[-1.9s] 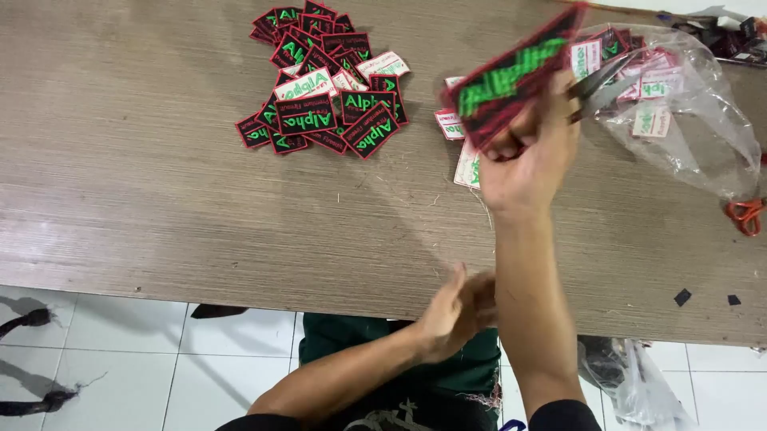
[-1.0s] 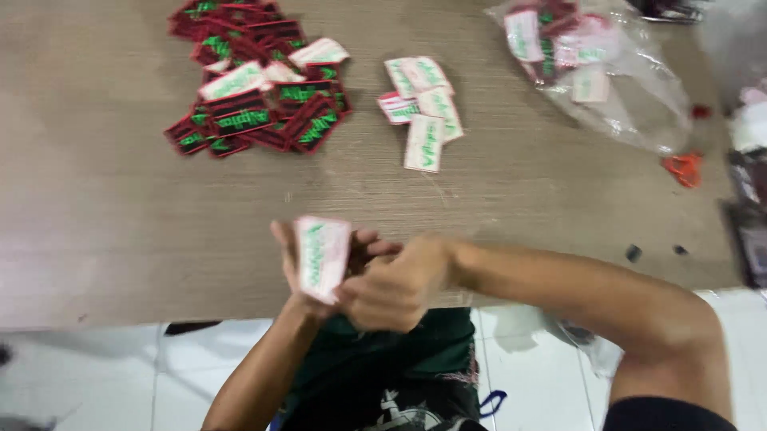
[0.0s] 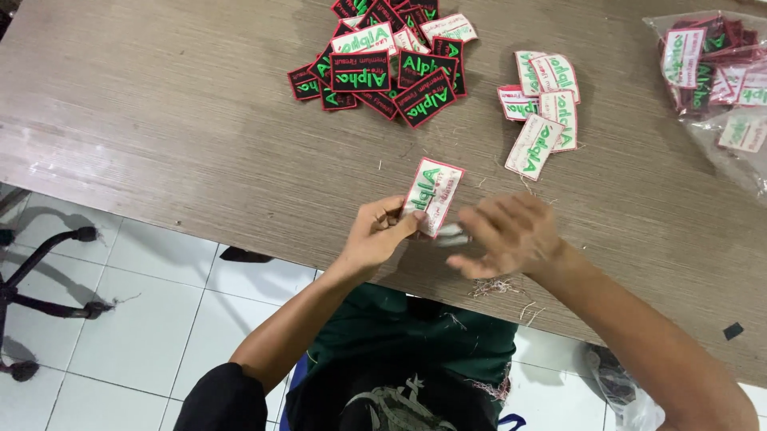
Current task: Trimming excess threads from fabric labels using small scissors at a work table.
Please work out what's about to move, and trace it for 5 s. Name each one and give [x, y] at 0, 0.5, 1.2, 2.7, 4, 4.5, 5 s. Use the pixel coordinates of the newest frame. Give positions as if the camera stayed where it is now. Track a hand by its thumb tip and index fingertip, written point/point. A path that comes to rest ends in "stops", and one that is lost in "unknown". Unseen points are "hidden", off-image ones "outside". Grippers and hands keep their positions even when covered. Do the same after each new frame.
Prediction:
embroidered Alpha label: [433, 196] [438, 204] [426, 199] [474, 136] [486, 175] [498, 56] [514, 135]
red thread snips: [455, 236] [465, 210] [466, 234] [478, 171] [475, 218] [495, 109] [506, 180]
left hand: [426, 215]/[428, 210] [433, 226]/[435, 200] [424, 215]/[429, 201] [472, 152]/[466, 167] [477, 208]/[461, 218] [491, 94]/[480, 118] [505, 171]/[488, 189]
right hand: [448, 251]/[452, 218] [458, 216]/[477, 207] [452, 242]/[474, 228] [472, 289]/[449, 292] [403, 325]/[398, 308] unknown

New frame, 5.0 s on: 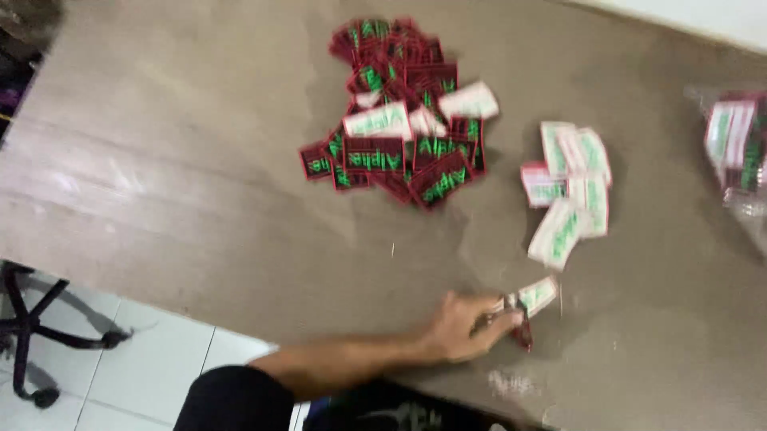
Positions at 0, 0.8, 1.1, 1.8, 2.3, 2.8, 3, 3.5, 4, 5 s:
embroidered Alpha label: [529, 299] [501, 253] [494, 247] [461, 220] [457, 220] [441, 210] [436, 193] [429, 156] stops
red thread snips: [519, 321] [504, 294] [507, 280] [495, 293] [480, 316] [564, 264] [559, 255] [636, 266] [639, 266] [595, 271]
embroidered Alpha label: [557, 233] [557, 233] [557, 233] [557, 233] [557, 233] [557, 233] [555, 242] [564, 257] [565, 275] [558, 262]
left hand: [518, 315]/[499, 323] [499, 281]/[493, 271] [495, 275]/[492, 262] [457, 233]/[451, 218] [448, 233]/[450, 216] [467, 296]/[471, 246] [467, 293]/[468, 239] [546, 410]/[566, 352] outside/[555, 377] outside
right hand: outside/[350, 425] [475, 410]/[476, 409] [495, 295]/[502, 290] [499, 302]/[500, 294] [476, 315]/[477, 311] [529, 265]/[575, 255] [545, 257]/[574, 251] [629, 261]/[612, 251] [623, 258]/[610, 250] [558, 276]/[574, 263]

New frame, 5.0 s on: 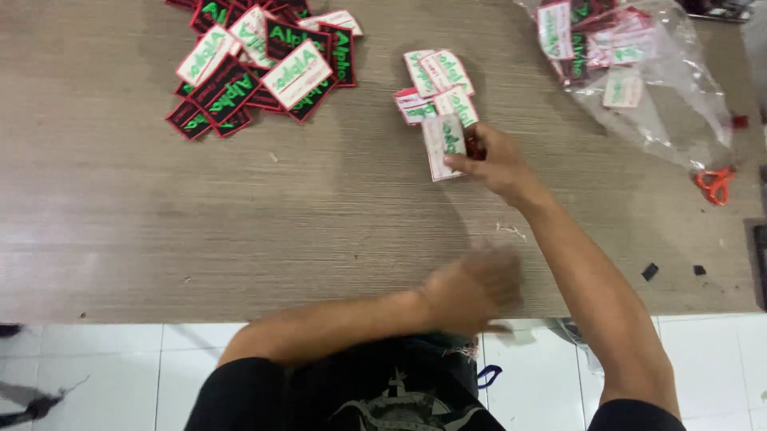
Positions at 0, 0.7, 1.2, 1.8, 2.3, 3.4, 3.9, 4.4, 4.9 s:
red thread snips: [475, 145] [430, 148] [443, 151] [434, 156] [434, 166] [432, 177] [450, 167] [469, 146] [428, 155]
embroidered Alpha label: [445, 147] [399, 152] [400, 162] [403, 175] [399, 172] [405, 177] [407, 177] [419, 150] [417, 140]
left hand: [520, 337]/[519, 298] [382, 137]/[378, 134] [388, 153]/[390, 145] [398, 161]/[403, 155] [397, 157]/[401, 148] [393, 181]/[403, 134] [409, 181]/[410, 147] [397, 162]/[394, 149] [394, 154]/[393, 144]
right hand: [446, 158]/[458, 145] [405, 153]/[417, 167] [451, 150]/[442, 147] [422, 159]/[440, 151] [415, 168]/[441, 164] [419, 179]/[438, 171] [423, 162]/[430, 168] [446, 141]/[445, 157] [421, 158]/[437, 153]

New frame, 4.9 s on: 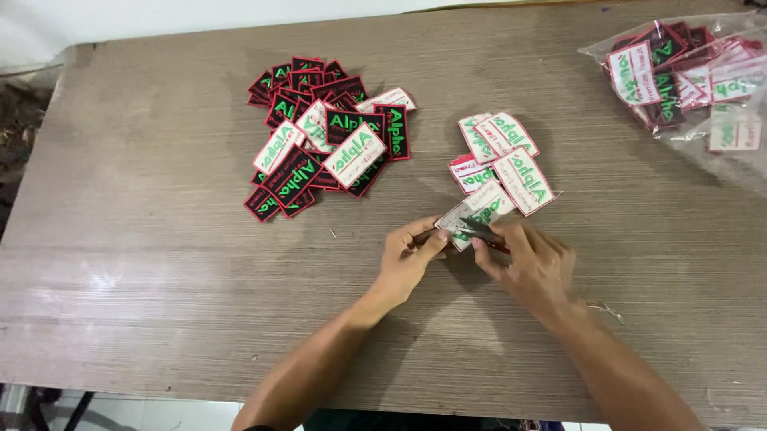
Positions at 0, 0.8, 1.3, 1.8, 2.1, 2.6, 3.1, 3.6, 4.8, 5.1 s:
red thread snips: [487, 235] [495, 244] [492, 251] [518, 225] [524, 224] [524, 230] [480, 239] [505, 237] [494, 249] [494, 245]
embroidered Alpha label: [475, 214] [480, 221] [480, 220] [471, 235] [474, 230] [469, 230] [465, 250] stops
left hand: [450, 232]/[449, 219] [450, 232]/[453, 218] [447, 232]/[450, 216] [444, 231]/[445, 222] [432, 219]/[428, 198] [447, 229]/[446, 218] [462, 240]/[459, 227] [442, 228]/[445, 224] [453, 238]/[437, 195] [452, 240]/[437, 194]
right hand: [479, 238]/[498, 231] [480, 244]/[499, 236] [479, 246]/[495, 242] [484, 232]/[511, 253] [487, 227]/[513, 253] [503, 221]/[519, 211] [472, 241]/[489, 233] [476, 239]/[484, 243] [477, 240]/[491, 246] [482, 240]/[496, 246]

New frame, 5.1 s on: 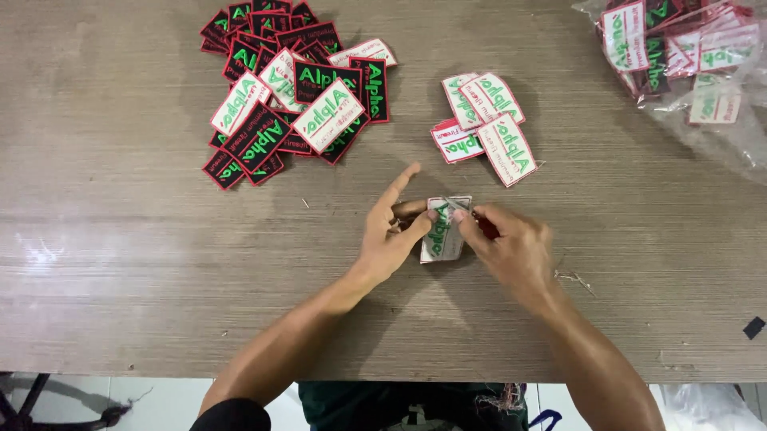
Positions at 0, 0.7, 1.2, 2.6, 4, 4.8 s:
red thread snips: [475, 219] [491, 214] [475, 216] [528, 201] [481, 223] [476, 226]
embroidered Alpha label: [445, 229] [441, 230] [436, 234] [469, 189] [431, 231] [430, 235]
left hand: [433, 214]/[418, 164] [432, 209]/[422, 170] [435, 216]/[423, 170] [433, 219]/[437, 193] [436, 213]/[441, 212] [440, 214]/[438, 210]
right hand: [463, 213]/[477, 220] [474, 216]/[489, 214] [459, 213]/[474, 225] [491, 193]/[509, 196] [467, 205]/[464, 231] [457, 207]/[463, 243]

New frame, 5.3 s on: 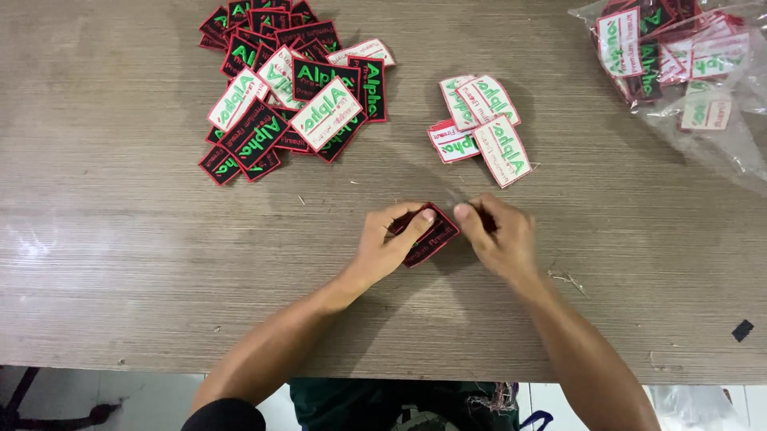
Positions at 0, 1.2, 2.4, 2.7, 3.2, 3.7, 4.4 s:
red thread snips: [475, 212] [504, 200] [462, 205] [465, 205] [473, 203] [481, 214] [454, 218]
embroidered Alpha label: [427, 235] [438, 227] [437, 220] [437, 218] [440, 218] [440, 221] [440, 227]
left hand: [433, 213]/[436, 209] [429, 212]/[431, 199] [427, 203]/[427, 168] [426, 203]/[424, 168] [428, 208]/[422, 165] [429, 210]/[416, 166] [425, 209]/[412, 172]
right hand: [458, 205]/[469, 223] [483, 187]/[467, 192] [452, 209]/[477, 196] [455, 208]/[476, 196] [464, 207]/[484, 199] [467, 211]/[489, 205] [448, 220]/[468, 216]

